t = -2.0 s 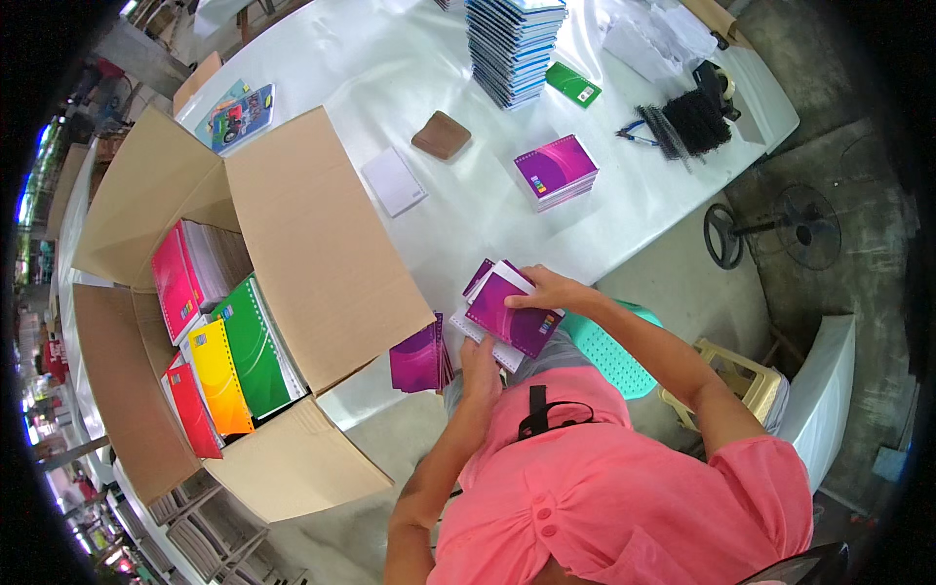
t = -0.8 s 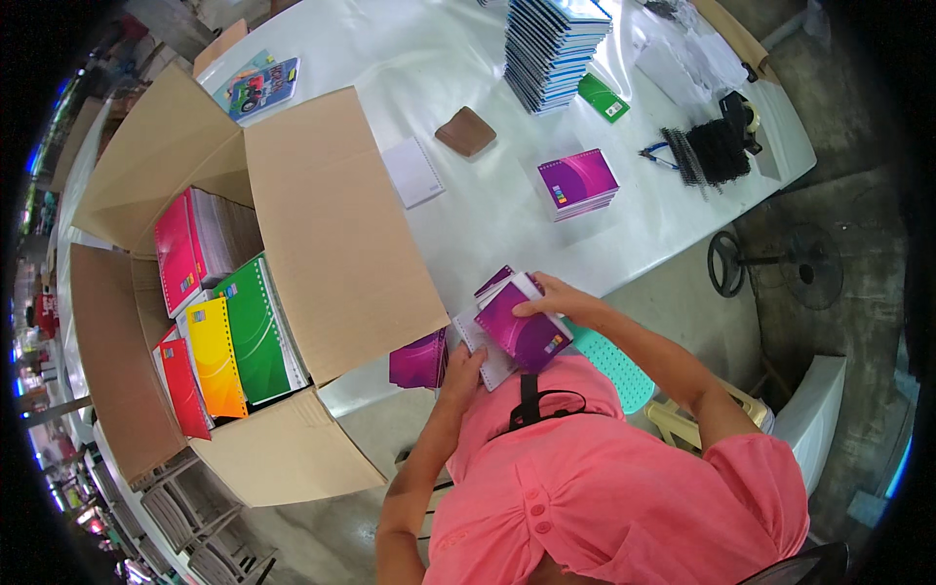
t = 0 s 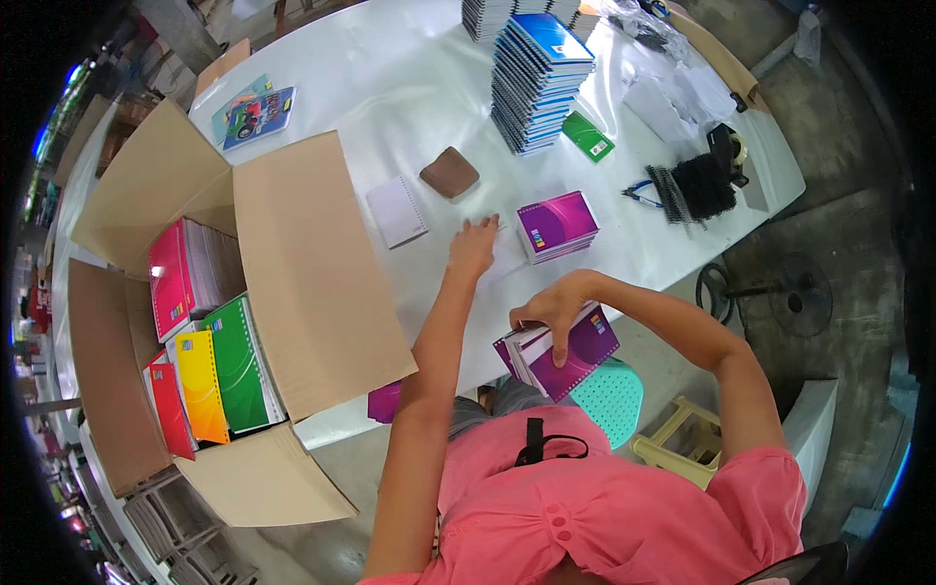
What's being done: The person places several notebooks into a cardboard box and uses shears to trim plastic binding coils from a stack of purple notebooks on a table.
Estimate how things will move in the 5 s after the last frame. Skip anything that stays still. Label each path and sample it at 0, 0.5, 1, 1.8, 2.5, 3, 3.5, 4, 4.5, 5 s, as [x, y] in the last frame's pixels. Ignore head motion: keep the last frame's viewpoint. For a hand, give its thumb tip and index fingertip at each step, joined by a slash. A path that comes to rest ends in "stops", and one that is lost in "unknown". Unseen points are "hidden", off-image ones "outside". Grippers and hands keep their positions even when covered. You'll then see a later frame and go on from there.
cardboard box: [227, 314] [227, 314] [227, 314] [227, 314] [227, 314] [227, 314] [227, 314] [227, 314] [223, 324] [250, 310]
bunch of purple notebooks: [563, 351] [492, 276] [498, 253] [488, 254] stops
bunch of purple notebooks: [386, 402] [386, 402] [386, 402] [396, 396] [457, 379] [595, 224] [570, 219] stops
left hand: [482, 248]/[494, 217] [398, 272]/[398, 268] [439, 260]/[451, 257] [355, 409]/[349, 398] [443, 410]/[457, 415] [484, 271]/[454, 233] [512, 300]/[505, 253] [380, 554]/[334, 516] [166, 463]/[143, 462] [191, 447]/[158, 419]
right hand: [563, 367]/[521, 332] [484, 289]/[452, 274] [483, 255]/[459, 220] [442, 402]/[459, 406] [471, 385]/[486, 368] [621, 221]/[602, 203] [590, 216]/[583, 201] [530, 127]/[512, 91] [261, 250]/[264, 246] [301, 254]/[308, 243]

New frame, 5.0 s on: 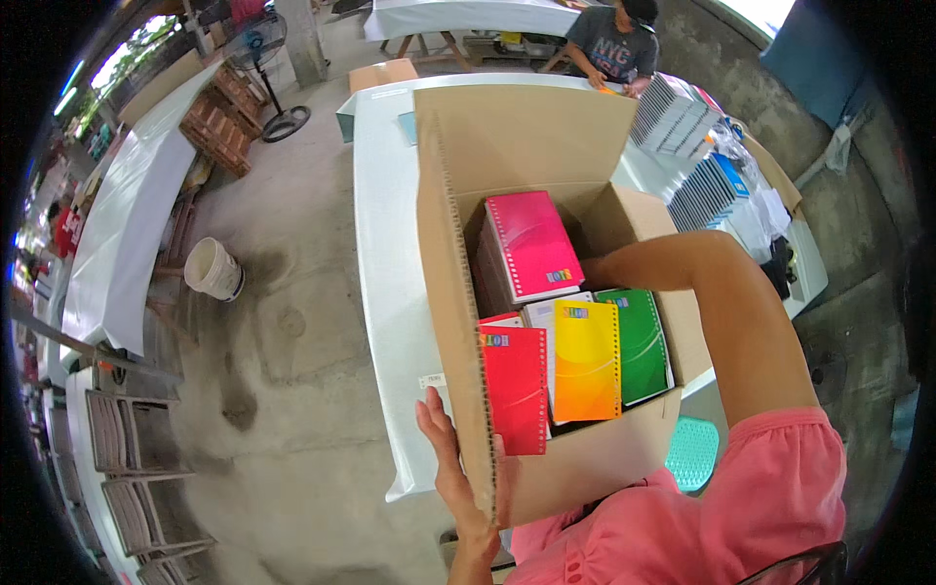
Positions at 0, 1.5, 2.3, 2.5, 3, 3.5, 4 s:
cardboard box: [548, 307] [544, 302] [542, 301] [549, 298] [529, 305] stops
purple and white notebook bundle: hidden hidden hidden hidden [586, 241] [771, 284] [634, 390]
left hand: [497, 439]/[417, 402] [498, 433]/[434, 390] [501, 431]/[431, 391] [502, 431]/[431, 391] [473, 454]/[412, 418] [698, 529]/[732, 485] [722, 438]/[737, 407]
right hand: [602, 274]/[591, 268] [572, 300]/[562, 285] [575, 301]/[564, 281] [574, 301]/[562, 280] [583, 254]/[574, 210] [785, 295]/[772, 243] [647, 386]/[613, 373]

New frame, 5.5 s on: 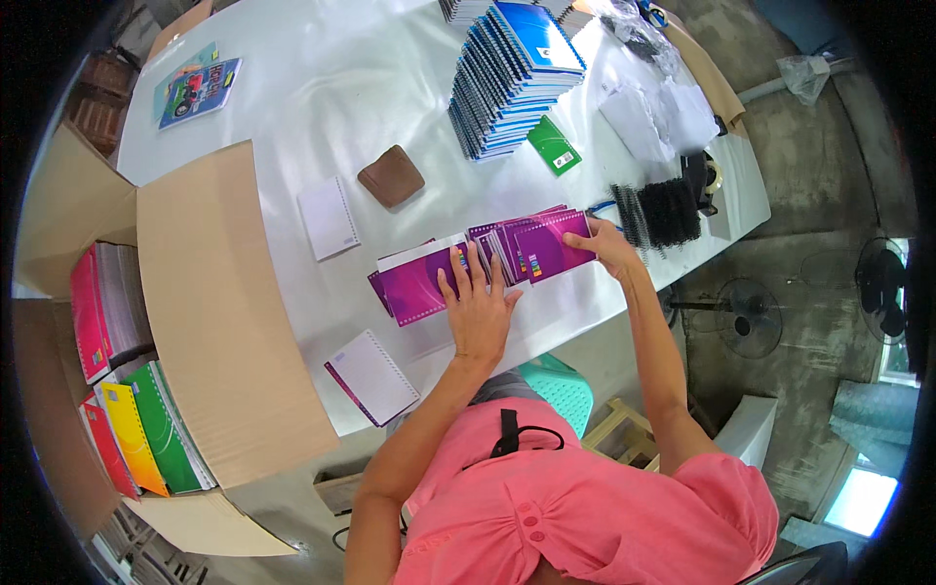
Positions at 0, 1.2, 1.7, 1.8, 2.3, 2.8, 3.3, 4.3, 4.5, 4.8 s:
bunch of purple notebooks: [548, 244] [582, 277] [599, 291] [597, 290] [590, 294] [571, 287] [583, 291] [558, 322] stops
thin bunch of purple notebooks: hidden hidden hidden hidden hidden hidden hidden [511, 250] [520, 248] [551, 250]
left hand: [516, 291]/[492, 257] [589, 298]/[569, 244] [601, 315]/[584, 263] [596, 313]/[582, 266] [581, 311]/[577, 276] [582, 313]/[562, 262] [589, 323]/[568, 267] [473, 292]/[469, 250] [471, 293]/[467, 252] [484, 285]/[473, 242]
right hand: [565, 236]/[563, 230] [589, 273]/[578, 260] [597, 281]/[573, 265] [591, 277]/[568, 262] [596, 285]/[574, 262] [594, 280]/[578, 267] [602, 278]/[592, 266] [544, 242]/[549, 240] [548, 243]/[551, 243] [576, 246]/[565, 241]

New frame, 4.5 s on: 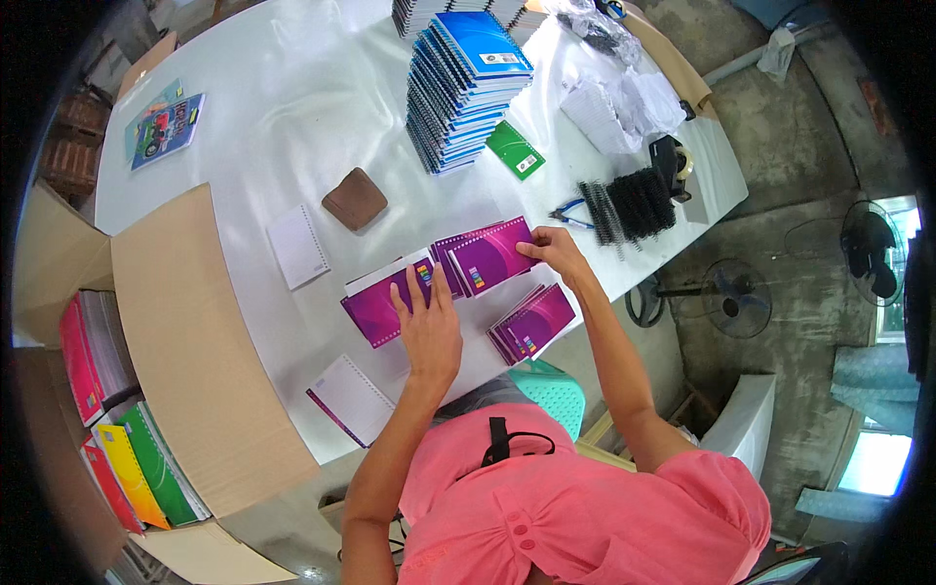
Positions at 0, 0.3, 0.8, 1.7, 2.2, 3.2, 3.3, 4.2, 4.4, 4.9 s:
bunch of purple notebooks: [532, 323] [532, 323] [532, 323] [532, 323] [532, 323] [532, 323] [532, 323] [532, 323] [532, 323] [496, 349]
purple and white notebook bundle: [350, 401] [350, 401] [350, 401] [350, 401] [388, 399] [379, 403] [385, 410] [484, 249] stops
thin bunch of purple notebooks: [491, 256] [522, 255] [555, 260] [528, 298] [539, 321] [539, 321] [539, 321] [539, 321] [539, 321] [499, 352]
left hand: [442, 307]/[434, 267] [453, 298]/[437, 257] [560, 267]/[515, 222] [511, 347]/[484, 296] [343, 422]/[319, 395] [353, 366]/[344, 377] [351, 385]/[355, 387] [469, 275]/[429, 233] [471, 278]/[435, 235] [476, 372]/[454, 345]
right hand: [517, 248]/[521, 248] [545, 248]/[534, 245] [555, 254]/[534, 250] [550, 289]/[532, 274] [413, 403]/[406, 388] [394, 412]/[383, 408] [401, 415]/[398, 410] [499, 236]/[493, 235] [537, 230]/[548, 232] [504, 347]/[526, 336]

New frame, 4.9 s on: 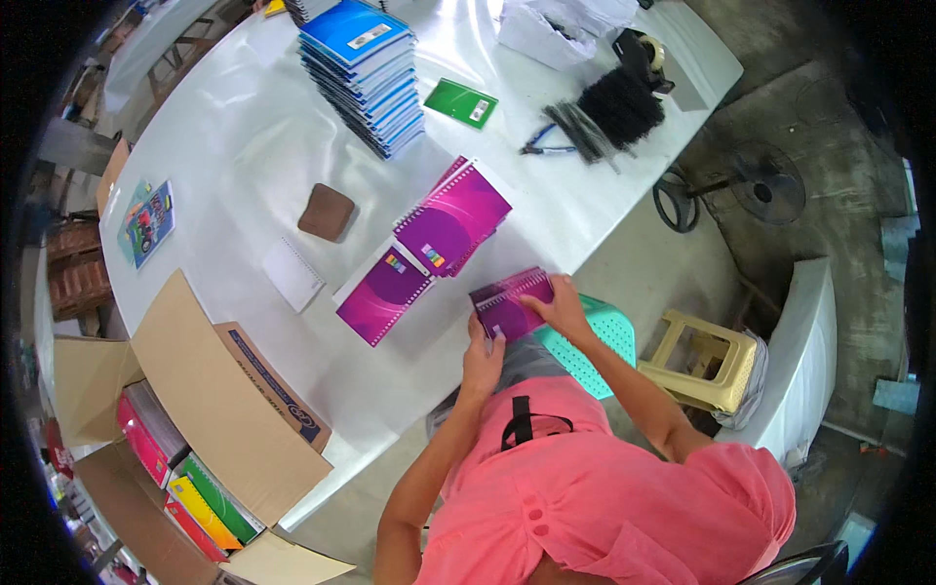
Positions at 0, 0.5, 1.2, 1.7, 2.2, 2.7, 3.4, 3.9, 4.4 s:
cardboard box: [190, 439] [190, 439] [190, 439] [190, 439] [190, 439] [190, 439] [178, 457] [190, 455] [178, 449]
bunch of purple notebooks: [513, 304] [440, 358] [384, 287] [383, 285] [373, 292] [382, 285] [376, 295] stops
thin bunch of purple notebooks: [516, 307] [443, 361] [387, 290] [386, 287] [377, 295] [384, 286] [376, 297] stops
white punched notepad: [292, 275] [292, 275] [292, 275] [292, 275] [292, 275] [292, 275] [292, 275] [300, 267] [273, 311]
left hand: [499, 333]/[473, 311] [421, 381]/[377, 357] [363, 302]/[336, 299] [344, 311]/[304, 299] [349, 304]/[310, 297] [363, 288]/[325, 291] [296, 416]/[246, 439] [262, 504]/[227, 504] [277, 488]/[225, 502]
right hand: [521, 300]/[543, 283] [452, 348]/[477, 313] [490, 171]/[519, 153] [492, 194]/[506, 191] [466, 221]/[476, 192] [467, 236]/[464, 201] [347, 242]/[316, 217] [308, 272]/[310, 249] [290, 316]/[279, 292]

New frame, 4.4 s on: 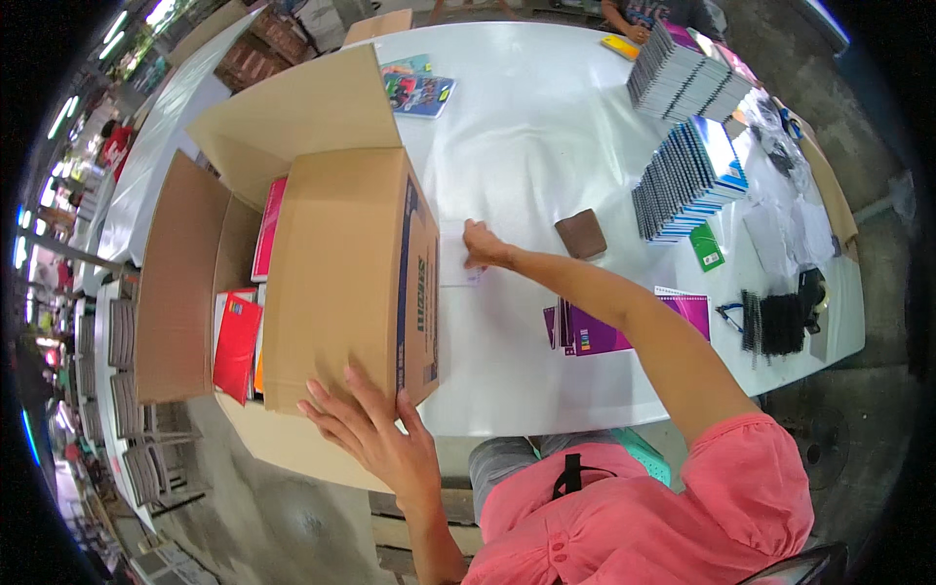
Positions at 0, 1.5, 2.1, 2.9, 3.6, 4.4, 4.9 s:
cardboard box: [300, 271] [339, 297] stops
bunch of purple notebooks: [582, 330] [582, 330] [582, 330] [582, 330] [582, 330] [570, 305] [621, 289]
bunch of purple notebooks: [592, 331] [592, 331] [592, 331] [592, 331] [592, 331] [588, 292] [643, 279]
stack of purple notebooks: hidden [670, 327] [670, 327] [670, 327] [670, 327] [668, 317] [710, 307]
purple and white notebook bundle: [684, 316] [684, 316] [684, 316] [684, 316] [684, 316] [662, 286] [699, 269]
thin bunch of purple notebooks: [595, 332] [595, 332] [595, 332] [595, 332] [595, 332] [592, 291] [646, 278]
left hand: [396, 395]/[348, 364] [686, 474]/[713, 448] [572, 425]/[546, 390] [505, 373]/[489, 352] [525, 356]/[492, 317] [545, 326]/[536, 305] [593, 313]/[581, 291]
right hand: [468, 273]/[472, 248] [605, 419]/[603, 413] [616, 442]/[613, 434] [609, 438]/[601, 431] [606, 438]/[599, 434] [650, 326]/[662, 314] [688, 309]/[696, 295]

